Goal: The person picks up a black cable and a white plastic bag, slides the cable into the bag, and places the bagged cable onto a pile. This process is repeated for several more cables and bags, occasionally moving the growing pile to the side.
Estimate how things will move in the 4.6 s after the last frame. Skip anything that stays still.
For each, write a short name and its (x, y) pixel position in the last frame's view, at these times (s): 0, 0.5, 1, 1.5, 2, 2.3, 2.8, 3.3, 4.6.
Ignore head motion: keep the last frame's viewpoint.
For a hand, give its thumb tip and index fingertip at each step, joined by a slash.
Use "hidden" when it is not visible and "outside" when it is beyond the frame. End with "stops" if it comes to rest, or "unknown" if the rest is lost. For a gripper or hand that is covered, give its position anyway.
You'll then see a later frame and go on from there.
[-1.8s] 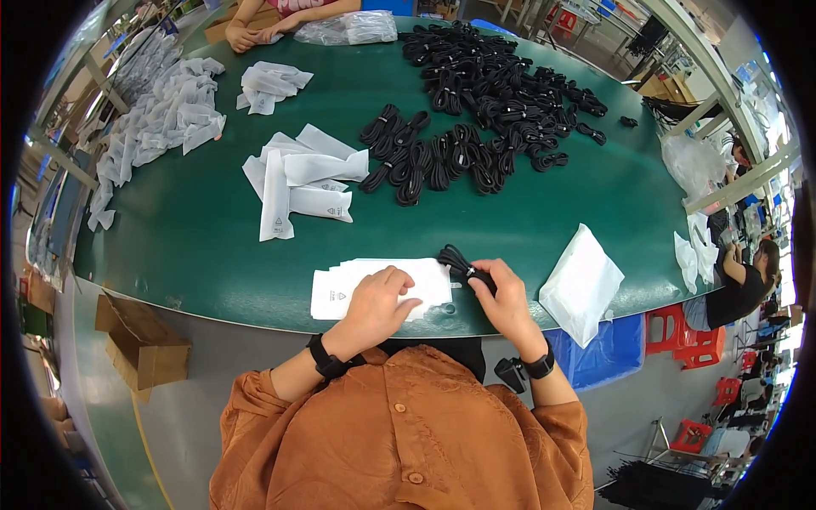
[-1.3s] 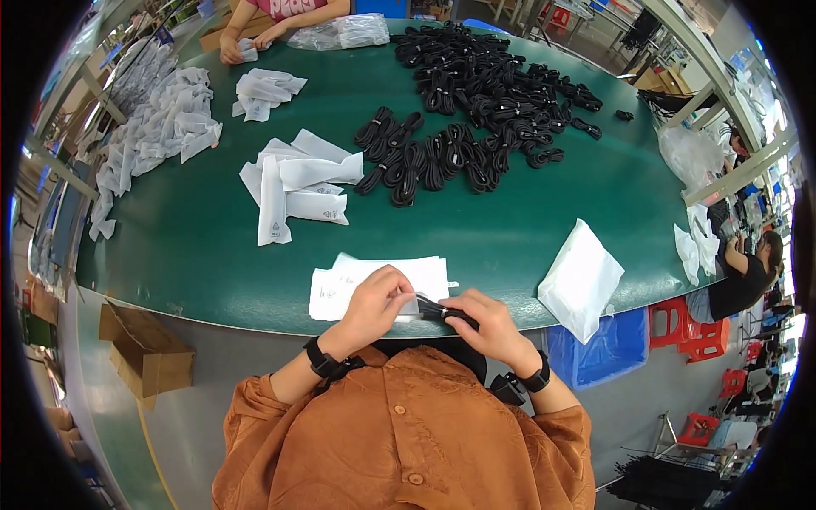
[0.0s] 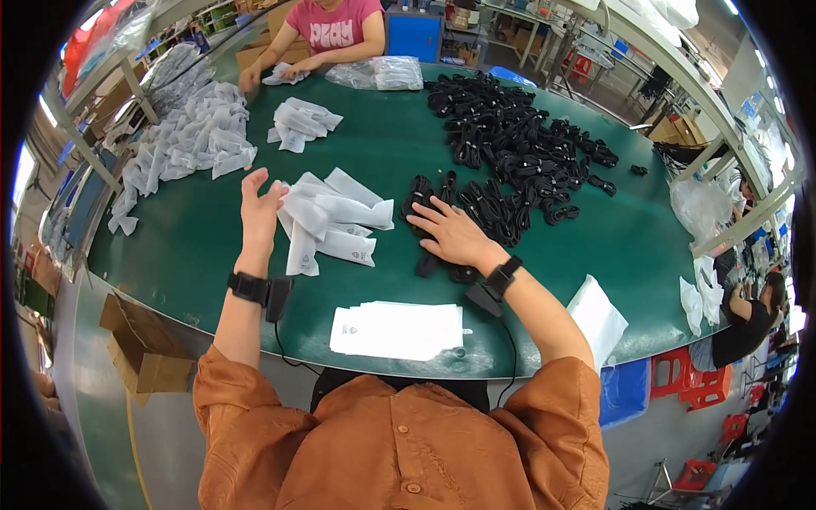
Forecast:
bunch of black cables: (440, 249) (506, 276) stops
coiled black cable: (420, 198) (433, 215) (461, 310) (453, 359) (426, 316) hidden hidden hidden hidden
white plastic bag: hidden (376, 328) (370, 332) (364, 332) (404, 322) (368, 249) (347, 243) stops
coiled black cable: hidden hidden (481, 282) (481, 282) (481, 282) (478, 272) (470, 317) (450, 359) hidden
white plastic bag: hidden hidden hidden hidden hidden (386, 331) (367, 333) (362, 336) (353, 220)
coiled black cable: hidden hidden (453, 244) (453, 244) (453, 244) (453, 244) (453, 244) (453, 244) (462, 291)
left hand: (279, 182)/(280, 179) (429, 342)/(431, 331) (420, 332)/(417, 329) (424, 339)/(423, 340) (409, 309)/(404, 306) (338, 211)/(345, 211) (426, 342)/(422, 333) (422, 343)/(419, 340) (426, 341)/(423, 333)
right hand: (427, 242)/(414, 213) (429, 244)/(428, 228) (477, 320)/(474, 303) (462, 361)/(451, 344) (440, 326)/(433, 311) (457, 302)/(461, 282) (483, 331)/(483, 313) (474, 356)/(460, 352) (477, 299)/(476, 287)

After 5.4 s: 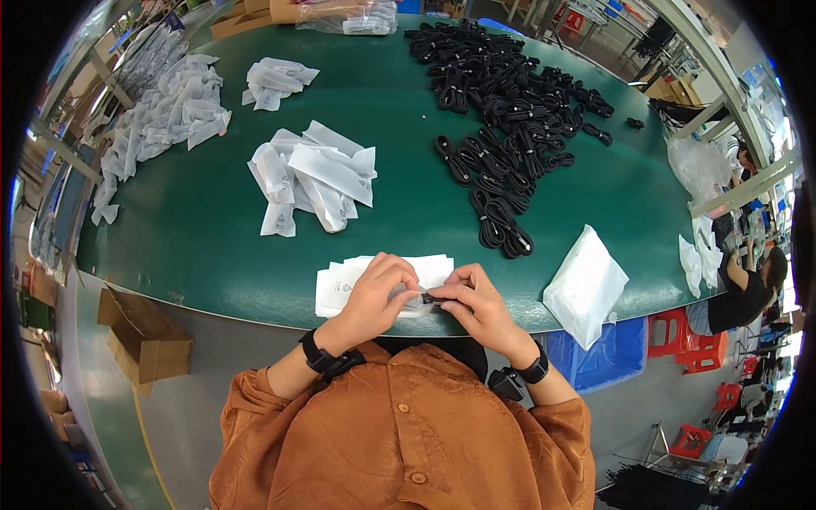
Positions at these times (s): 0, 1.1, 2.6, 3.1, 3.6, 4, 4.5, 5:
coiled black cable: (436, 297) (407, 268) hidden hidden hidden hidden hidden hidden
white plastic bag: (351, 293) (390, 296) (303, 220) (303, 220) (303, 220) hidden hidden hidden
coiled black cable: hidden hidden (503, 255) (459, 293) (482, 296) hidden hidden hidden
white plastic bag: hidden hidden (414, 287) (369, 293) (410, 292) (379, 221) (304, 205) (304, 205)
coiled black cable: hidden hidden hidden hidden hidden (503, 224) (498, 221) (495, 263)
left hand: (412, 291)/(410, 289) (401, 246)/(418, 249) (447, 290)/(443, 284) (413, 288)/(413, 285) (449, 291)/(446, 286) (394, 181)/(391, 180) (456, 288)/(451, 279) (450, 281)/(443, 276)
right hand: (446, 298)/(442, 285) (417, 288)/(413, 280) (504, 264)/(508, 247) (469, 302)/(467, 282) (475, 297)/(472, 285) (491, 232)/(494, 212) (514, 228)/(518, 219) (508, 265)/(506, 260)

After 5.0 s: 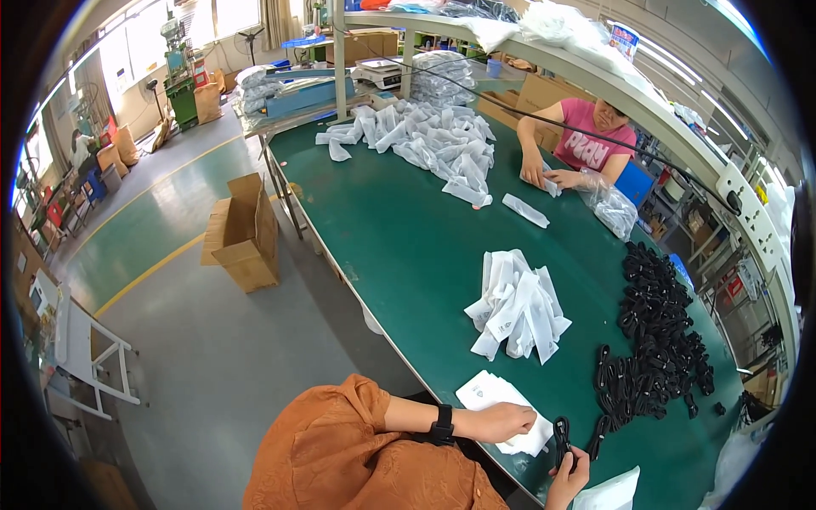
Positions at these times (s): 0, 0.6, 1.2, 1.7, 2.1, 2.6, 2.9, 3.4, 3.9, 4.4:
coiled black cable: (562, 445) (557, 456) (520, 447) (530, 461) hidden hidden hidden hidden hidden hidden
white plastic bag: (504, 413) (504, 417) (484, 397) (501, 415) (554, 413) (546, 323) stops
coiled black cable: (598, 436) (598, 436) (598, 436) (598, 436) (598, 436) (604, 433) (592, 434) (538, 444) (520, 447) (549, 390)
white plastic bag: hidden hidden hidden hidden hidden (518, 423) (509, 413) (482, 395) (483, 392) (531, 389)
left hand: (523, 434)/(522, 427) (518, 432)/(518, 429) (512, 419)/(512, 416) (530, 443)/(531, 439) (569, 400)/(565, 397) (551, 397)/(557, 384) (520, 443)/(524, 435) (508, 421)/(509, 418) (513, 425)/(516, 424) (543, 379)/(538, 379)
right hand: (570, 452)/(570, 448) (564, 467)/(564, 462) (531, 466)/(537, 457) (540, 456)/(536, 454) (556, 429)/(569, 419) (600, 446)/(612, 439) (593, 443)/(596, 440) (541, 456)/(552, 445) (515, 450)/(522, 436) (547, 421)/(564, 404)

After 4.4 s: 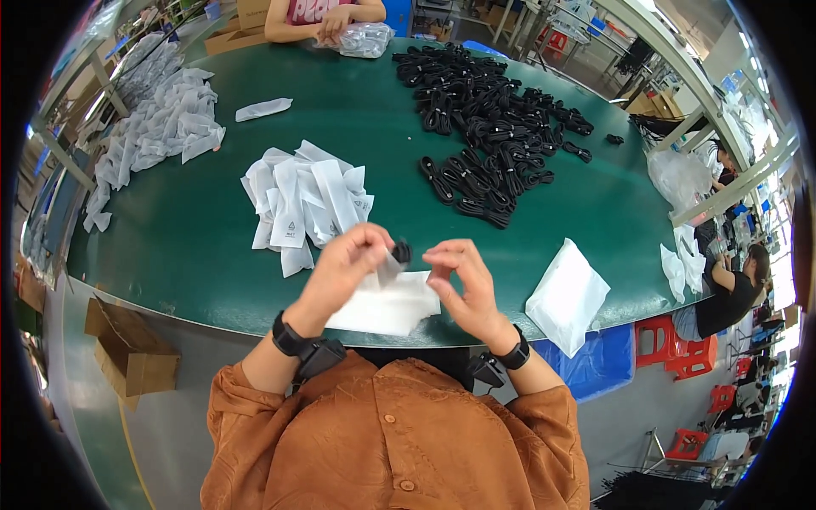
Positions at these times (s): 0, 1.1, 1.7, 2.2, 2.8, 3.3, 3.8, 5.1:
white plastic bag: (383, 268) (357, 199) (343, 201) (343, 201) (343, 201) (343, 201) (343, 201) hidden
coiled black cable: hidden hidden (448, 263) (439, 307) (436, 316) (419, 283) (397, 256) hidden
white plastic bag: hidden (374, 305) (355, 305) (350, 303) (347, 302) (396, 295) (385, 258) hidden
pile of bagged cables: (306, 201) (306, 201) (306, 201) (306, 201) (306, 201) (306, 201) (306, 201) (297, 131)
left hand: (384, 250)/(380, 253) (360, 186)/(350, 168) (406, 320)/(402, 311) (399, 305)/(396, 302) (406, 310)/(403, 307) (404, 282)/(399, 281) (391, 233)/(392, 240) (313, 175)/(301, 133)
right hand: (430, 281)/(427, 256) (452, 199)/(453, 188) (462, 271)/(460, 261) (451, 318)/(448, 300) (432, 320)/(430, 304) (420, 296)/(429, 279) (403, 266)/(400, 252) (335, 178)/(335, 128)

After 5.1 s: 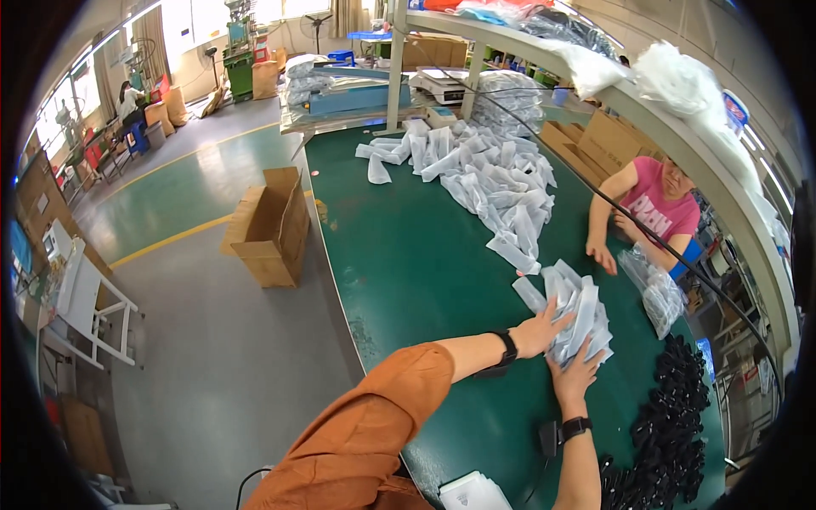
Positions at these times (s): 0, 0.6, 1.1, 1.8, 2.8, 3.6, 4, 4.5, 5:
pile of bagged cables: (575, 314) (561, 289) stops
coiled black cable: hidden hidden hidden hidden (607, 477) (602, 478) (602, 478) (602, 477) (584, 496)
left hand: (544, 349)/(574, 314) (428, 402)/(449, 362) (457, 393)/(462, 351) (449, 384)/(450, 348) (453, 366)/(452, 337) (362, 178)/(329, 140) (432, 304)/(436, 257) (458, 389)/(466, 350) (438, 379)/(445, 348)
right hand: (550, 366)/(591, 336) (591, 390)/(623, 369) (566, 424)/(596, 401) (632, 441)/(648, 437) (600, 477)/(617, 476) (597, 478)/(612, 477) (596, 482)/(612, 479) (596, 480)/(612, 477) (571, 496)/(578, 492)

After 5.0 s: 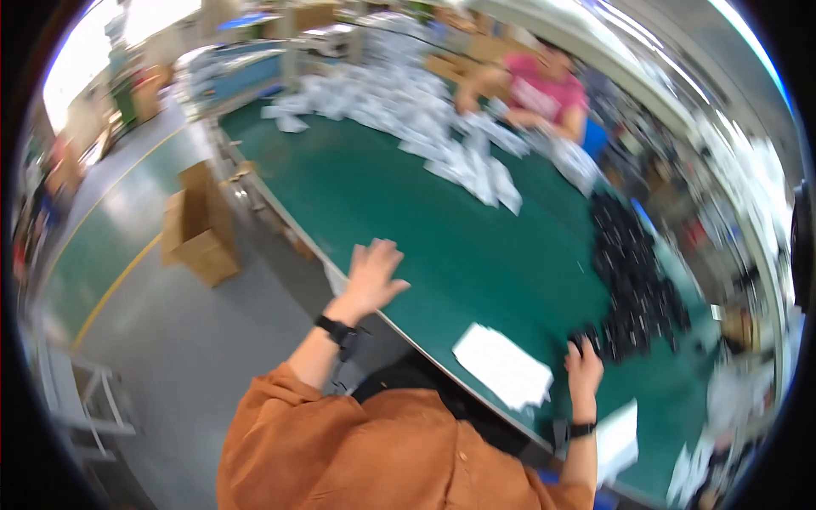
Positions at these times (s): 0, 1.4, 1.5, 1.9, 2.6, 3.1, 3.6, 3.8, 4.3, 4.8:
coiled black cable: (584, 340) (514, 403) (514, 399) hidden hidden hidden hidden hidden hidden hidden
white plastic bag: (502, 366) (484, 346) (485, 345) (532, 325) (542, 245) stops
coiled black cable: hidden (590, 345) (590, 345) (590, 345) (570, 373) (540, 394) (518, 404) (520, 389) hidden hidden
white plastic bag: hidden hidden hidden (500, 364) (470, 350) (469, 346) (474, 345) (499, 376) (509, 224) (505, 223)
coiled black cable: hidden (597, 335) (597, 335) (597, 335) (574, 348) (572, 378) (572, 378) (572, 378) (559, 377) (555, 383)
left hand: (402, 282)/(397, 252) (504, 376)/(511, 376) (505, 375)/(511, 375) (523, 303)/(526, 296) (495, 387)/(501, 381) (500, 377)/(503, 373) (507, 380)/(511, 378) (510, 370)/(513, 366) (510, 203)/(514, 210) (519, 302)/(522, 293)
right hand: (573, 344)/(576, 339) (516, 400)/(519, 386) (515, 399)/(516, 385) (545, 366)/(559, 347) (567, 377)/(576, 364) (532, 409)/(551, 388) (513, 403)/(522, 386) (519, 394)/(525, 377) (535, 383)/(552, 371) (546, 393)/(562, 376)

